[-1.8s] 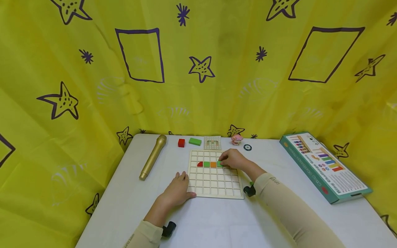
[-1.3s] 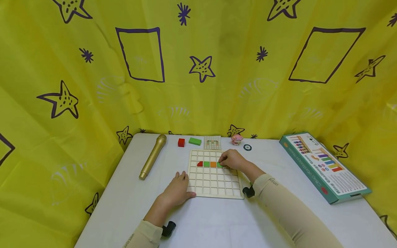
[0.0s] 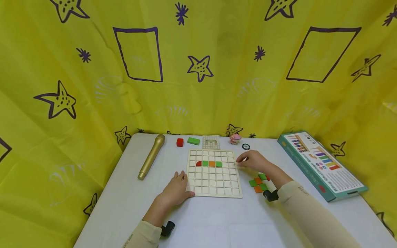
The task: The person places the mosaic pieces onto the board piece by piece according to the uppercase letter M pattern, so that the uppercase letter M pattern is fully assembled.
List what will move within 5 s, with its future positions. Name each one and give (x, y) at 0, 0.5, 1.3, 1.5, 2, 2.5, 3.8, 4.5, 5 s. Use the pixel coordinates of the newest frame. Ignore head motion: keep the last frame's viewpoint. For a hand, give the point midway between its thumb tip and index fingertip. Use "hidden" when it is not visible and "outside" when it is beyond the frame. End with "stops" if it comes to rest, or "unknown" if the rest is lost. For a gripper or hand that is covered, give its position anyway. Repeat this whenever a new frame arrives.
red quarter-circle tile: (268, 177) (268, 177) (268, 177) (268, 176) (269, 174) (271, 173) (255, 167) (243, 164) (233, 164)
right hand: (240, 164) (251, 165) (264, 173) (267, 176) (269, 178) (271, 179) (259, 166) (246, 164) (237, 162)

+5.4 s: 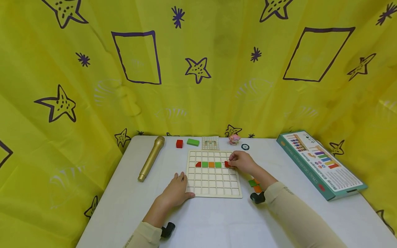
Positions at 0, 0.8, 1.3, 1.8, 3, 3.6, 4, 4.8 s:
right hand: (232, 162) (228, 164) (227, 166) (228, 165) (250, 167) (260, 172) (263, 175) (266, 177)

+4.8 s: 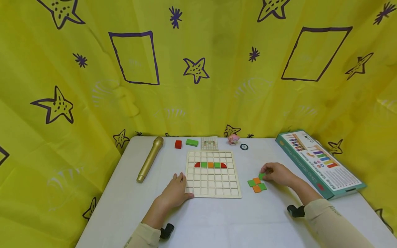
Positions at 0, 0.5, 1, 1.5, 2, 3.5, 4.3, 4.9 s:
green square tile: (262, 176) (255, 169) (241, 165) (227, 165) (218, 165) (198, 170) stops
right hand: (265, 177) (258, 168) (245, 164) (232, 163) (222, 164) (201, 168) (199, 171) (202, 172)

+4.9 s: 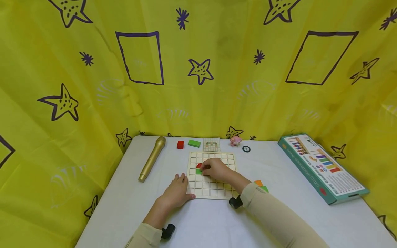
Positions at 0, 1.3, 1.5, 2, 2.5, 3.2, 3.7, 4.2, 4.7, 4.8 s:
orange square tile: (259, 183) (259, 183) (259, 183) (259, 183) (259, 183) (260, 183) (256, 177) (243, 172) (231, 170) (229, 170)
right hand: (204, 173) (239, 171) (243, 173) (254, 178) (261, 184) (262, 184) (260, 177) (246, 171) (235, 169) (233, 169)

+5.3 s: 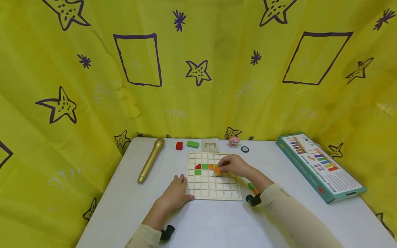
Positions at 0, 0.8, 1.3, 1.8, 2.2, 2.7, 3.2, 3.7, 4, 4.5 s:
orange square tile: (218, 170) (202, 176) (198, 178) stops
right hand: (222, 169) (206, 174) (202, 176) (202, 179) (202, 179) (207, 175) (222, 173) (237, 174) (245, 175) (255, 180)

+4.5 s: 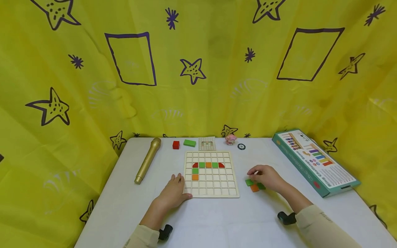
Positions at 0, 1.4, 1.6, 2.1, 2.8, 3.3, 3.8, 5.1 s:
green square tile: (261, 186) (261, 186) (261, 185) (251, 175) (227, 168) (215, 168) (209, 170) (209, 171)
right hand: (252, 177) (264, 187) (264, 185) (254, 175) (231, 167) (220, 167) (213, 168) (216, 171)

